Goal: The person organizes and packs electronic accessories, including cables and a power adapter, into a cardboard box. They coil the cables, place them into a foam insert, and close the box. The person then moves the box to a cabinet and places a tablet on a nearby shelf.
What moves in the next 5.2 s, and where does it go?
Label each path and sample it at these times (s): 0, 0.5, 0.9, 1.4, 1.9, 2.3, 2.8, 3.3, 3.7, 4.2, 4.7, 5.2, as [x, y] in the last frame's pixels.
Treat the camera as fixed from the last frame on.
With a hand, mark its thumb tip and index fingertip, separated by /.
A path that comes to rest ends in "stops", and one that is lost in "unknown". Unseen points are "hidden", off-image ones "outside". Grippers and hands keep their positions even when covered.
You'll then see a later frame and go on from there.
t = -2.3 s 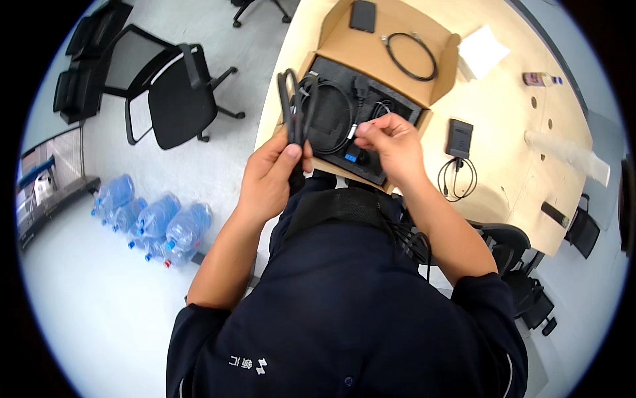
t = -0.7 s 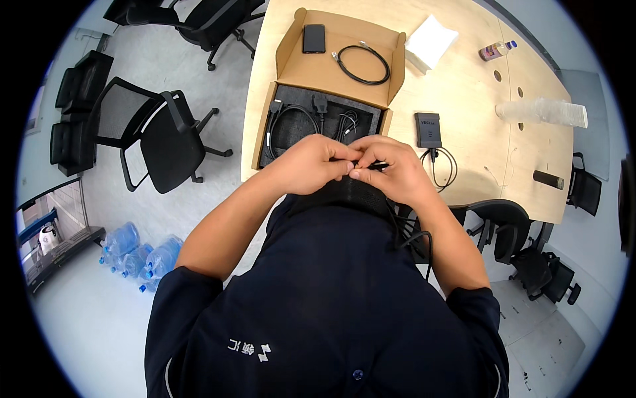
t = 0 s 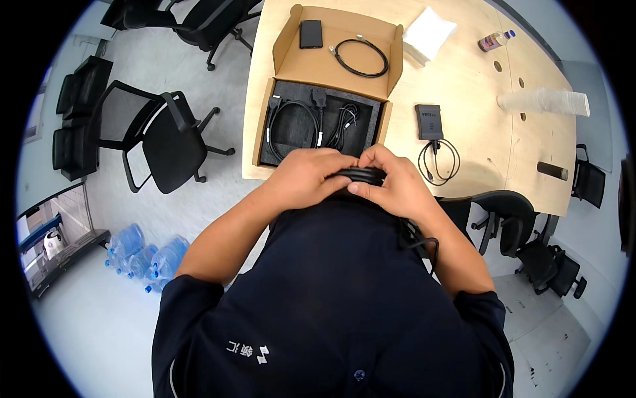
black cable with yellow connector: [358, 175] [357, 169] [355, 169] [327, 174] [288, 202] [249, 253] [179, 320] [152, 339] [129, 312] [113, 306] [109, 303] [116, 319]
left hand: [346, 182]/[354, 164] [347, 173]/[350, 158] [343, 173]/[346, 165] [316, 181]/[320, 170] [279, 206]/[277, 199] [234, 252]/[233, 248] [165, 323]/[161, 317] [153, 347]/[150, 347] [131, 315]/[136, 313] [115, 314]/[112, 312] [113, 312]/[114, 309] [116, 323]/[114, 322]
right hand: [353, 182]/[367, 168] [353, 179]/[358, 162] [348, 174]/[350, 160] [323, 179]/[324, 166] [287, 209]/[289, 195] [248, 257]/[250, 246] [181, 322]/[178, 315] [159, 340]/[157, 335] [130, 317]/[128, 312] [117, 308]/[115, 302] [116, 311]/[114, 307] [123, 325]/[121, 320]

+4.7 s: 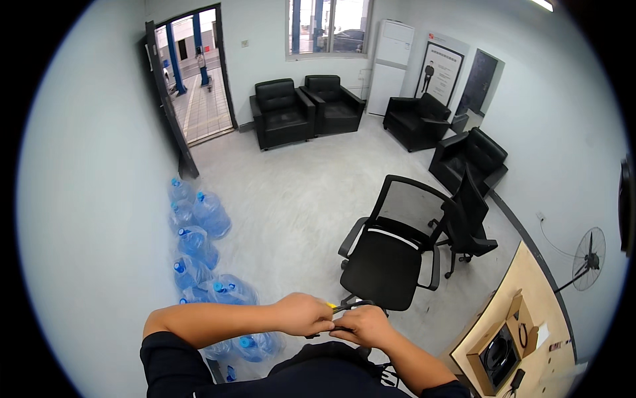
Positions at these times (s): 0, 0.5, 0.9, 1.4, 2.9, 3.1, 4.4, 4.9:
black cable with yellow connector: [343, 316] [364, 352] outside outside outside outside [537, 394] [539, 380]
black cable with blue connector: [501, 362] [501, 362] [501, 362] [501, 362] [501, 362] [501, 362] [499, 362] [512, 355]
left hand: [331, 329]/[324, 325] [345, 353]/[348, 349] outside/[400, 394] outside outside outside/[523, 397] [501, 373]/[502, 359] [520, 360]/[520, 357]
right hand: [334, 335]/[337, 326] [353, 367]/[357, 359] outside outside outside outside [542, 396]/[540, 396] [546, 385]/[545, 384]

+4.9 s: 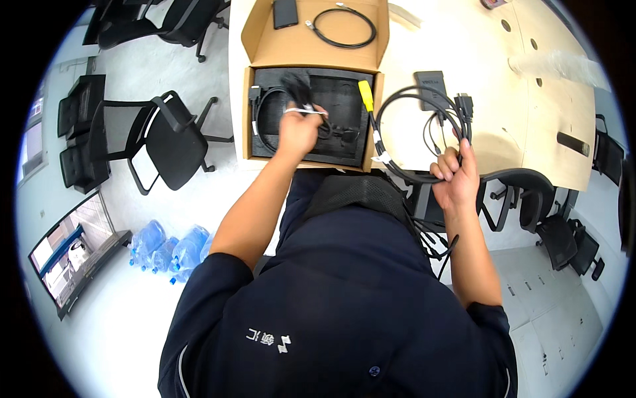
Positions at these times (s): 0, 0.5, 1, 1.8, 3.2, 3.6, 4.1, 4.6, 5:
black cable with yellow connector: [417, 134] [361, 127] [331, 121] [336, 124] [332, 126] [331, 119] [340, 119] stops
black cable with blue connector: [306, 104] [263, 41] [268, 36] stops
coiled black cable with black connectors: [272, 119] [272, 119] [272, 119] [283, 125] [332, 129] [332, 121] [341, 122] stops
left hand: [313, 115]/[310, 107] [262, 45]/[249, 38] [315, 134]/[295, 114] [262, 128]/[251, 114] [310, 123]/[307, 100] [314, 111]/[321, 95] [329, 121]/[331, 98] [321, 122]/[329, 104] [313, 107]/[318, 88]
right hand: [464, 139]/[455, 137] [396, 128]/[388, 132] [352, 104]/[338, 110] [345, 132]/[355, 110] [353, 132]/[355, 116] [347, 131]/[349, 116] [336, 161]/[346, 143] [349, 156]/[360, 139] [349, 156]/[350, 141]

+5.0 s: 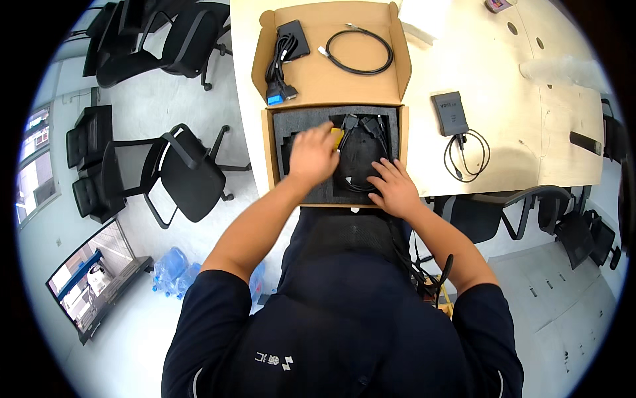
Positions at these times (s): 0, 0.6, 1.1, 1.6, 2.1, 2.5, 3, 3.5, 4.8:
black cable with blue connector: [278, 68] [278, 68] [278, 68] [278, 68] [286, 64] [353, 122] [336, 161] [375, 188] [433, 174]
thin black network cable loop: [359, 51] [362, 89] [362, 156] [361, 165] stops
left hand: [333, 148]/[337, 127] [350, 128]/[350, 125] [342, 181]/[344, 180] [316, 122]/[313, 109] [288, 75]/[286, 58] [338, 158]/[335, 109] [328, 183]/[329, 169] [362, 206]/[361, 202] [413, 180]/[410, 188]
right hand: [374, 194]/[373, 178] [409, 173]/[407, 166] [384, 176]/[391, 152] [379, 192]/[378, 165] [384, 182]/[387, 166] [348, 131]/[344, 115] [335, 176]/[349, 150] [366, 215]/[375, 175] [430, 202]/[442, 165]

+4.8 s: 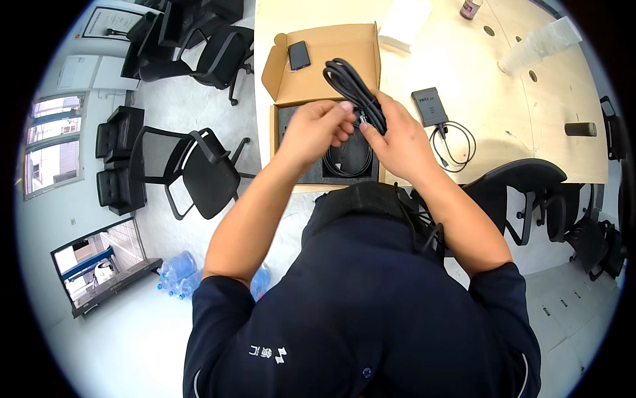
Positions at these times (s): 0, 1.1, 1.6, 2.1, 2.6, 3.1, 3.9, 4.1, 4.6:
black cable with blue connector: [364, 101] [389, 123] [393, 121] [386, 122] [387, 131] [378, 136] [415, 133] [410, 127] [370, 110]
left hand: [348, 104]/[350, 117] [377, 131]/[379, 131] [380, 121]/[382, 127] [377, 131]/[379, 141] [369, 130]/[364, 123] [365, 145]/[362, 143] [333, 148]/[332, 140] [346, 143]/[348, 134] [343, 161]/[343, 135]
right hand: [367, 124]/[371, 96] [389, 145]/[393, 117] [392, 146]/[399, 114] [386, 146]/[392, 114] [379, 149]/[383, 130] [377, 155]/[378, 131] [421, 128]/[402, 119] [419, 120]/[399, 123] [348, 127]/[361, 112]

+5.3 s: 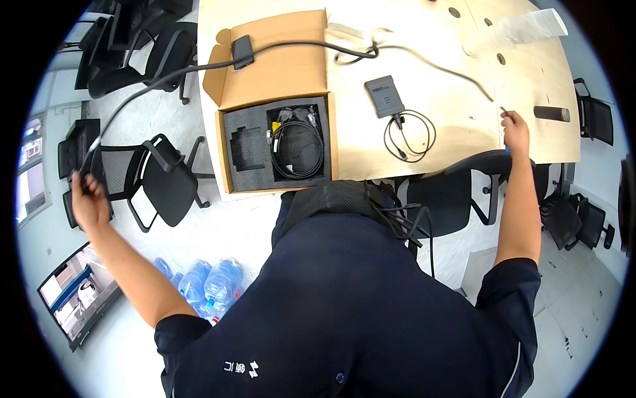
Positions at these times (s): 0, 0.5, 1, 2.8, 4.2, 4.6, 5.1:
black cable with blue connector: [318, 44] [350, 157] [320, 137] [317, 79] [351, 104] stops
dark adapter box with attached cord: [385, 97] [385, 97] [385, 97] [359, 154] [385, 161] [390, 161] [382, 165]
left hand: [80, 175]/[87, 174] [71, 290]/[76, 287] unknown
right hand: [505, 116]/[502, 112] [507, 99]/[505, 100] [408, 49]/[406, 38] [362, 177]/[371, 143] [391, 182]/[400, 154] [399, 176]/[403, 149] [394, 183]/[393, 152]

